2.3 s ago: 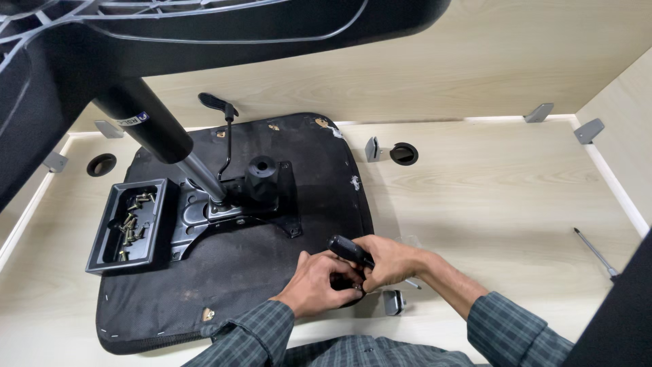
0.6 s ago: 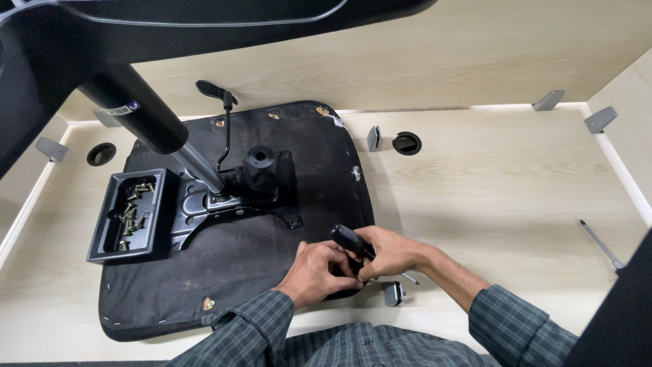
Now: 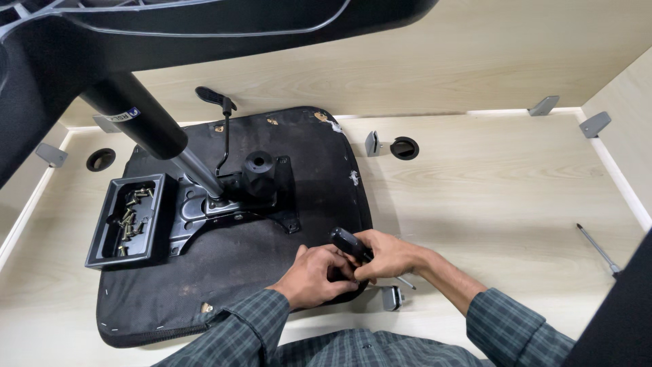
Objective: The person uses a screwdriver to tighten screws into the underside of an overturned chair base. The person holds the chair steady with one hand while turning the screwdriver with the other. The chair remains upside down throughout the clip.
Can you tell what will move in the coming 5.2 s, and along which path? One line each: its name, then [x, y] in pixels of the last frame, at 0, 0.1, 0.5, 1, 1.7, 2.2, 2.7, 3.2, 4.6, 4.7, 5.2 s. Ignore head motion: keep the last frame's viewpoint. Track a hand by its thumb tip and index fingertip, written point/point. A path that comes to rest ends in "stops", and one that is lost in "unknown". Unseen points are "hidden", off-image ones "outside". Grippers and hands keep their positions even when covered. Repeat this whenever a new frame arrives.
black-handled screwdriver: [360, 250] [360, 251] [359, 237] [357, 219] [352, 248] [354, 240] [347, 235] [349, 235] [359, 253] [358, 252] [370, 220]
left hand: [353, 291]/[351, 284] [356, 292]/[347, 289] [363, 290]/[353, 287] [364, 293]/[350, 289] [359, 293]/[346, 281] [361, 292]/[351, 285] [361, 293]/[353, 286] [359, 291]/[359, 252] [356, 291]/[353, 285] stops
right hand: [360, 277]/[358, 265] [361, 278]/[357, 266] [336, 251]/[348, 257] [327, 225]/[348, 241] [322, 269]/[352, 258] [338, 272]/[337, 252] [345, 270]/[345, 250] [348, 260]/[331, 241] [365, 284]/[360, 269] [361, 279]/[359, 268] [336, 225]/[360, 242]

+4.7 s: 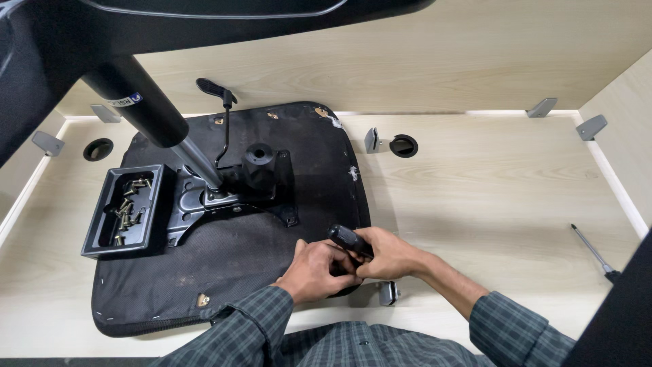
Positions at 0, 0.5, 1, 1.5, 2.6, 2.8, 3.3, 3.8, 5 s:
black-handled screwdriver: [358, 246] [371, 213] [369, 220] [331, 234] [355, 227] [355, 233] [368, 208] [355, 247] [361, 253]
left hand: [356, 284]/[347, 281] [357, 285]/[351, 278] [353, 285]/[350, 272] [356, 283]/[340, 249] [353, 286]/[348, 275] [353, 286]/[350, 270] [353, 282]/[358, 268] [357, 279]/[348, 278] [359, 281]/[353, 272]
right hand: [360, 272]/[359, 262] [337, 218]/[361, 234] [333, 228]/[362, 244] [309, 252]/[326, 260] [337, 262]/[335, 245] [341, 261]/[339, 232] [358, 230]/[344, 211] [353, 295]/[360, 264] [370, 292]/[367, 268]

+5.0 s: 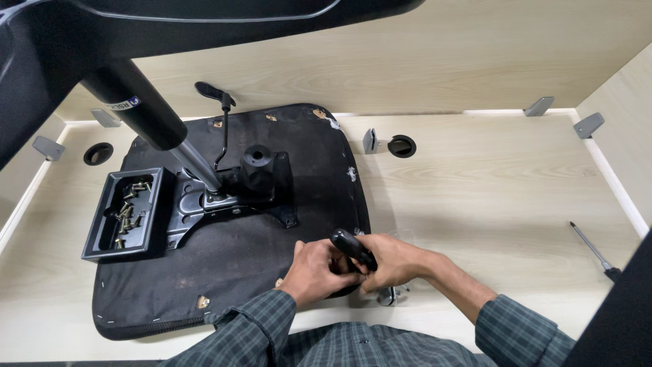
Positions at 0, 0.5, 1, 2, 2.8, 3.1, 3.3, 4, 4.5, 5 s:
black-handled screwdriver: [360, 253] [359, 252] [369, 216] [376, 209] [342, 239] [348, 240] [359, 220] [359, 232] [353, 235] [341, 244]
left hand: [358, 281]/[352, 272] [349, 280]/[347, 277] [358, 285]/[349, 280] [358, 286]/[351, 279] [354, 287]/[349, 279] [355, 289]/[350, 279] [357, 288]/[350, 281] [357, 287]/[352, 281] [357, 288]/[352, 282] [354, 288]/[340, 284]
right hand: [369, 291]/[365, 268] [364, 285]/[364, 266] [351, 237]/[363, 235] [354, 213]/[358, 224] [332, 262]/[334, 241] [348, 262]/[343, 242] [351, 242]/[351, 220] [354, 253]/[339, 234] [351, 258]/[332, 232] [336, 268]/[336, 247]

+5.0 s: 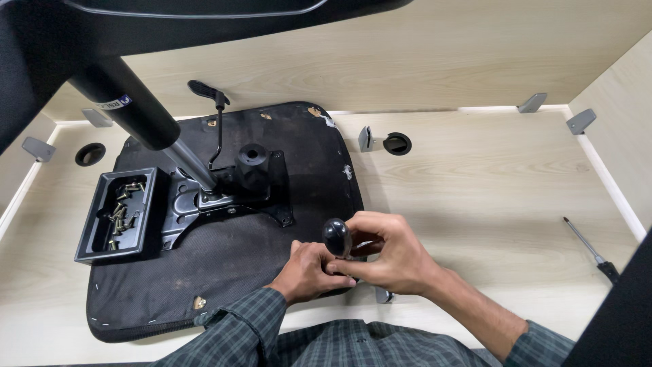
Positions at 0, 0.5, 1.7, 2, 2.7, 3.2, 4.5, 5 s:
black-handled screwdriver: [339, 242] [350, 233] [358, 254] [356, 254] [356, 253] [355, 256] [358, 206] [349, 220]
left hand: [352, 285]/[337, 282] [353, 286]/[342, 283] [347, 277]/[343, 273] [348, 274]/[344, 269] [348, 273]/[344, 268] [344, 272]/[339, 271] [353, 279]/[344, 267] [352, 281]/[339, 277]
right hand: [335, 266]/[334, 245] [347, 257]/[334, 232] [358, 280]/[351, 264] [350, 280]/[349, 264] [351, 284]/[348, 265] [352, 279]/[349, 262] [337, 211]/[347, 217] [329, 243]/[336, 229]

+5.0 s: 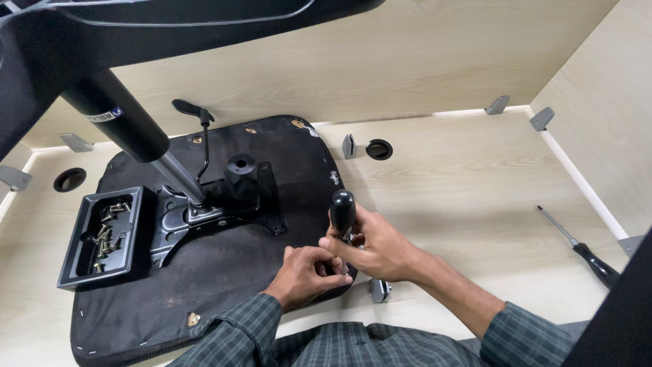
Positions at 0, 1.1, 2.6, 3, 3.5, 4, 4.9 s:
black-handled screwdriver: [342, 218] [344, 236] [338, 249] [335, 248] [338, 244] [357, 226] [362, 225]
left hand: [348, 281]/[335, 279] [348, 277]/[335, 279] [331, 278]/[343, 274] [330, 273]/[334, 267] [344, 283]/[335, 270] [344, 285]/[340, 274] [350, 285]/[341, 280]
right hand: [325, 242]/[330, 228] [350, 271]/[349, 255] [345, 280]/[343, 261] [341, 274]/[344, 263] [338, 273]/[341, 259] [342, 235]/[345, 240] [340, 239]/[350, 238]

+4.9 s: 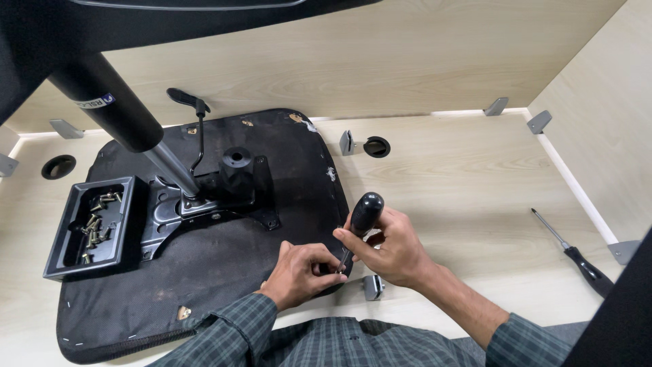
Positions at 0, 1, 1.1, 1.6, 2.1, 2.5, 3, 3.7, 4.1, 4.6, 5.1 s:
black-handled screwdriver: [362, 222] [345, 234] [342, 246] [333, 229] [337, 219] [333, 222] [339, 223] [328, 248] [339, 242] stops
left hand: [347, 283]/[337, 277] [345, 282]/[332, 276] [343, 283]/[331, 279] [342, 282]/[329, 279] [340, 281]/[328, 277] [339, 280]/[334, 274] [342, 279]/[333, 273] [337, 272]/[336, 262] [344, 268]/[340, 264] [337, 265]/[342, 262] [342, 272]/[341, 265]
right hand: [339, 236]/[349, 235] [328, 259]/[324, 239] [332, 268]/[326, 236] [331, 251]/[318, 224] [328, 247]/[320, 224] [326, 251]/[321, 224] [323, 245]/[318, 227] [343, 275]/[337, 262] [346, 277]/[337, 251] [347, 271]/[341, 250] [344, 283]/[341, 247]

